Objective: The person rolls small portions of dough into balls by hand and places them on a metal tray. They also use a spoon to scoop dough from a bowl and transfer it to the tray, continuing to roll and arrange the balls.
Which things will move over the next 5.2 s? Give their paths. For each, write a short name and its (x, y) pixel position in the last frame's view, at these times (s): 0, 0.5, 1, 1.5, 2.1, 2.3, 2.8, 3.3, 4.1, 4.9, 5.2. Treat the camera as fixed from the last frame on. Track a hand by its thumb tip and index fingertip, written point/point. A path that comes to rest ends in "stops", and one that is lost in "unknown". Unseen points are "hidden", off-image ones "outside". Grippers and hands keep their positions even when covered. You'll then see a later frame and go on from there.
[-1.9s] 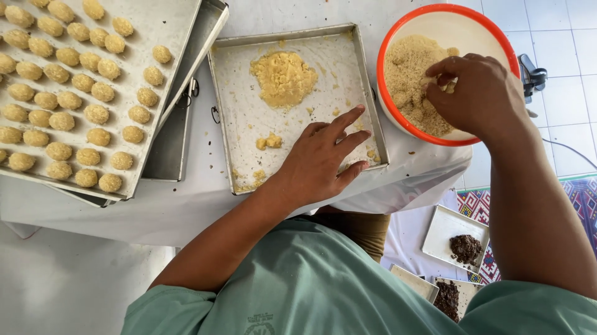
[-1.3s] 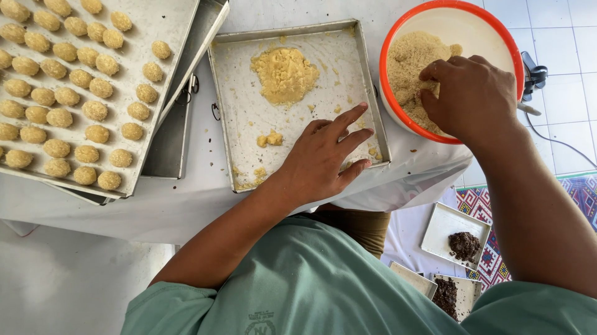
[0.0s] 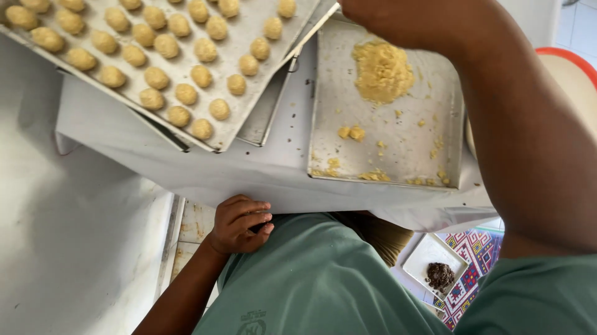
large metal baking tray of dough balls: (159, 42) (159, 42) (163, 51) (181, 62) (192, 72) (180, 75) (190, 72) stops
empty shallow metal tray: (312, 23) (312, 23) (317, 25) (337, 28) (367, 33) (369, 40) (353, 7) stops
crumb-coated dough ball: hidden outside (303, 47) (314, 101) stops
left hand: (272, 227)/(272, 220) (239, 216)/(239, 207) (246, 174)/(246, 156) (192, 166)/(218, 160) (137, 196)/(172, 172) (154, 198)/(185, 216) (287, 231)/(282, 217) (326, 224)/(316, 209) (321, 201)/(314, 190) stops
right hand: (367, 10)/(383, 19) outside (350, 24)/(360, 25) (370, 26)/(380, 23) (381, 82)/(374, 70) (384, 83)/(381, 76) (553, 149)/(557, 126) (526, 151)/(519, 139) (541, 122)/(529, 113) (533, 141)/(520, 129) (522, 142)/(512, 132)

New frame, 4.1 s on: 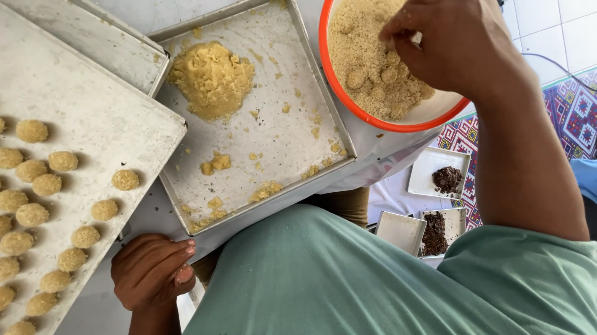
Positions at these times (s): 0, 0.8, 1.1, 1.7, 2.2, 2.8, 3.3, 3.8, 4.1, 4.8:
large metal baking tray of dough balls: (42, 172) (42, 172) (42, 172) (42, 172) (42, 172) (21, 187) (16, 193) (5, 183) outside outside
empty shallow metal tray: (107, 42) (107, 42) (107, 42) (107, 42) (107, 42) (61, 36) (54, 42) (70, 44) (61, 39) (30, 41)
metal fork: (422, 43) (422, 43) (422, 43) (422, 43) (422, 43) (422, 43) (422, 43) (430, 34) stops
left hand: (189, 271)/(192, 251) (186, 269)/(196, 247) (186, 269)/(195, 247) (184, 276)/(190, 250) (151, 249)/(173, 245) (122, 244)/(165, 234) (96, 249)/(151, 253) (99, 237)/(117, 234) (88, 237)/(104, 230) (57, 234)/(75, 202)
right hand: (400, 41)/(385, 36) (398, 70)/(380, 62) (390, 74)/(376, 68) (392, 47)/(378, 38) (404, 65)/(395, 43) (403, 63)/(398, 54) (400, 76)/(393, 60) (429, 57)/(433, 29) (434, 55)/(440, 26) (431, 53)/(439, 21)

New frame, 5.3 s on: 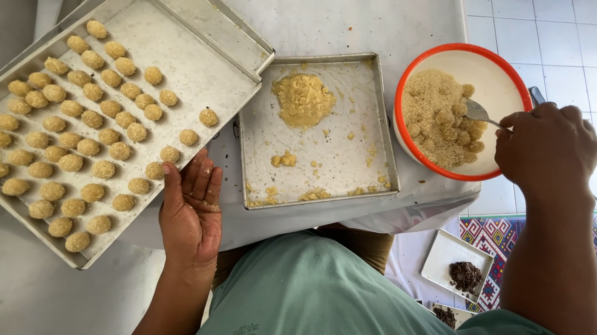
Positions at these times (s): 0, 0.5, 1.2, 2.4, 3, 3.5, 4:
large metal baking tray of dough balls: (107, 116) (120, 120) (130, 119) (122, 120) stops
empty shallow metal tray: (219, 33) (231, 35) (247, 38) (252, 58) stops
metal fork: (494, 122) (502, 108) (511, 94) (468, 88) (461, 102) (482, 100) (487, 106)
crumb-coated dough ball: hidden hidden hidden hidden (412, 103) (428, 99) hidden
left hand: (166, 168)/(195, 155) (172, 174)/(199, 159) (170, 177)/(197, 163) (266, 240)/(271, 230) (301, 245)/(303, 232) (419, 159)/(424, 148) (442, 124)/(439, 102)
right hand: (503, 130)/(504, 124) (522, 116)/(520, 109) (556, 80)/(532, 90) (519, 92)/(490, 104) (490, 92)/(472, 98) (529, 82)/(502, 92) (526, 89)/(503, 98)

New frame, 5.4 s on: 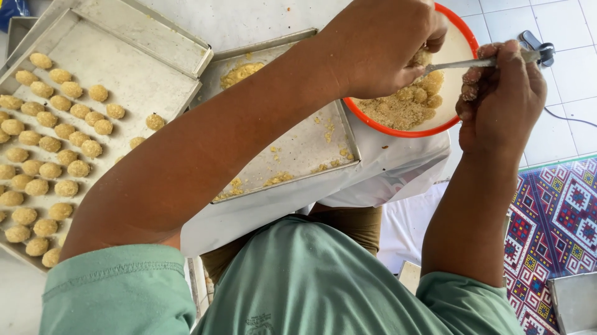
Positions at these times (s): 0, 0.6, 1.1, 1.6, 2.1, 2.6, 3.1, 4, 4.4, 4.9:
metal fork: (462, 64) (466, 75) (459, 75) (471, 78) (471, 84) (470, 92) (439, 86) (446, 104) (433, 104) (431, 103)
crumb-coated dough ball: (420, 59) hidden hidden (120, 118) (132, 101) hidden hidden (175, 95) stops
left hand: (418, 73)/(423, 53) (430, 75)/(419, 71) unknown
right hand: (512, 44)/(484, 56) (490, 73)/(481, 71) (490, 86)/(486, 91) (496, 101)/(501, 101) (494, 111)/(497, 108) (505, 108)/(500, 107) (483, 85)/(465, 94) (476, 94)/(457, 112) (462, 87)/(445, 101) (468, 90)/(451, 96)

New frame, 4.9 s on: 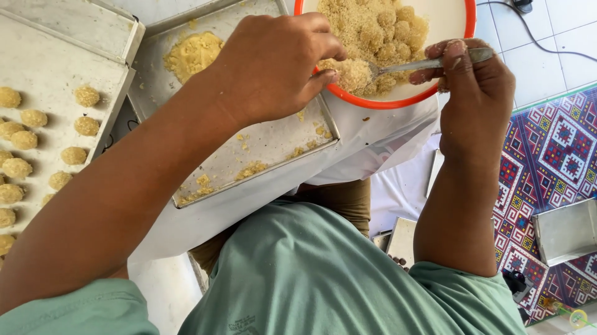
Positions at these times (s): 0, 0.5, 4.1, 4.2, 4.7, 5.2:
metal fork: (410, 66) (421, 60) (424, 62) (424, 65) (427, 65) (422, 67)
crumb-coated dough ball: (330, 69) hidden hidden hidden outside outside
left hand: (333, 76)/(338, 59) (346, 69)/(357, 62) outside/(17, 48) (82, 5)/outside (314, 41)/(330, 45) (326, 42)/(314, 58)
right hand: (454, 45)/(433, 55) (471, 42)/(444, 52) (481, 57)/(454, 62) (484, 57)/(456, 64) (485, 55)/(457, 61) (473, 55)/(447, 62)

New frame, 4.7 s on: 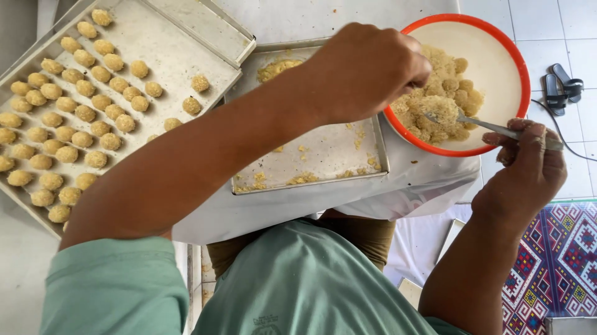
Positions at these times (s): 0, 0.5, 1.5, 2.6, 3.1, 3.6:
metal fork: (485, 126) (482, 125) (473, 125) (433, 106) (461, 120) (452, 124)
crumb-coated dough ball: hidden hidden (415, 111) hidden (403, 102) (395, 90)
left hand: (402, 83)/(413, 89) (404, 87)/(396, 96) (413, 120)/(409, 110) (408, 110)/(396, 107) (408, 110)/(404, 105) (407, 98)/(408, 89)
right hand: (539, 128)/(513, 128) (530, 125)/(505, 125) (518, 121)/(492, 123) (457, 103)/(439, 108) (508, 114)/(488, 121) (484, 124)/(466, 126)

